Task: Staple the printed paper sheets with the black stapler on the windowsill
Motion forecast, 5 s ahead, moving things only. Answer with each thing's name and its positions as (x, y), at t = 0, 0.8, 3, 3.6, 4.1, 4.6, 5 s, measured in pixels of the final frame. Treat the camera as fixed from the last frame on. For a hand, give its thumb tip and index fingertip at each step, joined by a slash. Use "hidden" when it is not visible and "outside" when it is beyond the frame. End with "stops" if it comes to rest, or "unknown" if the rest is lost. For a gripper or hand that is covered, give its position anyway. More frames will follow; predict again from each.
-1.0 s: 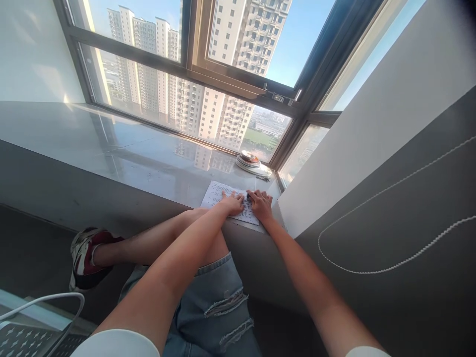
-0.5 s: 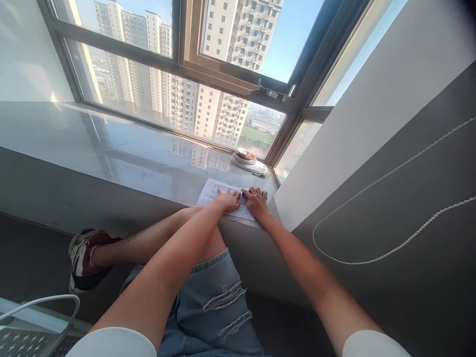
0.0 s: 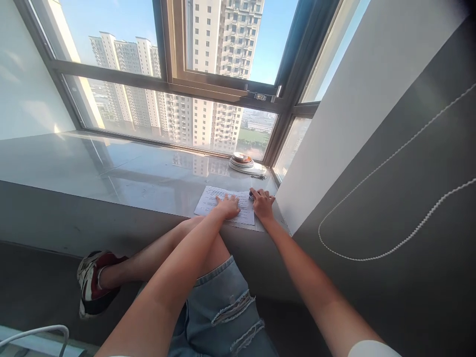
black stapler: (252, 195) (264, 192) (234, 197) (240, 200) (240, 205) stops
left hand: (239, 208)/(240, 199) (239, 209)/(243, 201) (222, 186)/(224, 189) (216, 184)/(219, 184) (234, 184)/(235, 182) (227, 180)/(230, 183) (205, 179)/(208, 176)
right hand: (255, 195)/(250, 189) (267, 194)/(270, 189) (242, 204)/(233, 196) (239, 205)/(238, 201) (236, 190)/(232, 186) (252, 179)/(253, 179) (257, 190)/(257, 191)

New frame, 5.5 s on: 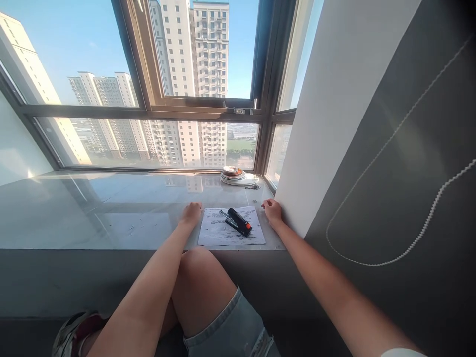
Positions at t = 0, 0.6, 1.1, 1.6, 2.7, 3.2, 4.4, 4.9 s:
black stapler: (239, 222) (236, 220) (237, 219) (238, 220) (243, 221) (245, 222) (222, 236) (222, 236)
printed paper sheets: (231, 227) (231, 227) (231, 227) (231, 227) (231, 227) (231, 227) (217, 222) (183, 222)
left hand: (200, 209)/(202, 211) (224, 209)/(227, 205) (221, 214)/(225, 214) (223, 218)/(226, 217) (215, 223)/(215, 212) (222, 226)/(231, 209) (208, 215)/(215, 216) (211, 217)/(218, 219)
right hand: (264, 201)/(263, 204) (238, 225)/(236, 211) (241, 225)/(235, 214) (241, 225)/(236, 214) (240, 224)/(235, 212) (237, 224)/(232, 212) (220, 205)/(219, 199) (194, 206)/(195, 197)

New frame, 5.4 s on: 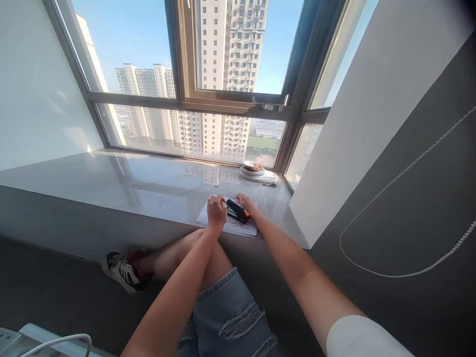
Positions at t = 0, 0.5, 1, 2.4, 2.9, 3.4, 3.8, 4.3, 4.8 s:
black stapler: (237, 211) (237, 211) (245, 218) (259, 221) (272, 211) (240, 212) (239, 212) (235, 210) (234, 206)
printed paper sheets: (228, 218) (241, 219) stops
right hand: (236, 201)/(235, 196) (251, 198)/(249, 197) (253, 214)/(252, 203) (259, 217)/(254, 209) (278, 212)/(278, 204) (242, 210)/(241, 203) (250, 206)/(243, 203) (238, 212)/(236, 206) (245, 212)/(232, 205)

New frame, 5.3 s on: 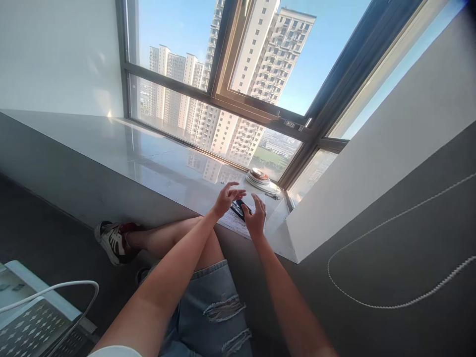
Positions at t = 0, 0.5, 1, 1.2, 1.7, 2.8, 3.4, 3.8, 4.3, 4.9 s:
left hand: (239, 190)/(240, 186) (239, 188)/(238, 190) (218, 186)/(220, 188) (212, 191)/(214, 192) (219, 187)/(219, 190) (234, 190)/(235, 189) (238, 196)/(237, 193) (230, 202)/(233, 199) (235, 211)/(237, 210) (234, 210)/(237, 209)
right hand: (244, 204)/(249, 194) (265, 197)/(264, 199) (267, 206)/(266, 207) (260, 187)/(258, 189) (219, 183)/(219, 181) (233, 194)/(231, 191) (237, 204)/(244, 190) (244, 209)/(243, 200) (245, 214)/(243, 204) (245, 213)/(244, 204)

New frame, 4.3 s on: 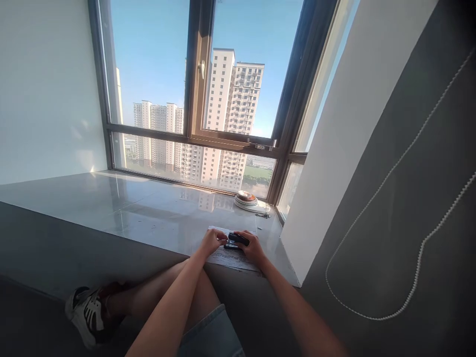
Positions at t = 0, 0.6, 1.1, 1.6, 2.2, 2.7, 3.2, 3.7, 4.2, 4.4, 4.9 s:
black stapler: (237, 241) (237, 240) (237, 240) (237, 240) (241, 241) (241, 240) (272, 241) (262, 246) (268, 241) (269, 231) (259, 237)
left hand: (227, 242)/(229, 241) (226, 241)/(229, 239) (226, 240)/(228, 238) (226, 241)/(226, 240) (229, 244)/(230, 238) (231, 237)/(231, 232) (209, 237)/(210, 234) (210, 240)/(212, 237) (210, 240)/(212, 237) (211, 240)/(213, 238) (218, 237)/(215, 236)
right hand: (237, 243)/(233, 232) (236, 243)/(234, 232) (237, 243)/(233, 232) (237, 242)/(234, 232) (239, 243)/(237, 233) (242, 242)/(240, 231) (272, 242)/(274, 235) (261, 245)/(257, 237) (274, 244)/(273, 234) (271, 233)/(274, 223) (258, 238)/(261, 231)

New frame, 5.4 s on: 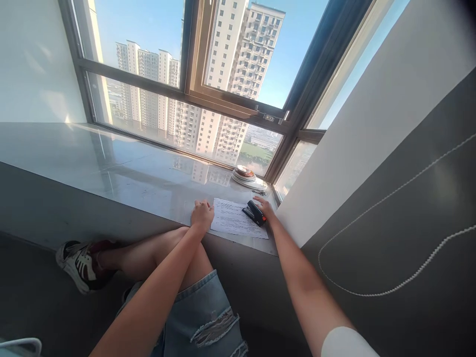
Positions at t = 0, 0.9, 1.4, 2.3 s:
black stapler: (254, 212) (236, 204) stops
printed paper sheets: (238, 219) (218, 200) (216, 204) (193, 203)
left hand: (212, 206)/(210, 208) (208, 193)/(209, 206) stops
right hand: (253, 203)/(252, 200) (243, 200)/(246, 198) (235, 199)/(235, 195) (220, 197)/(226, 191)

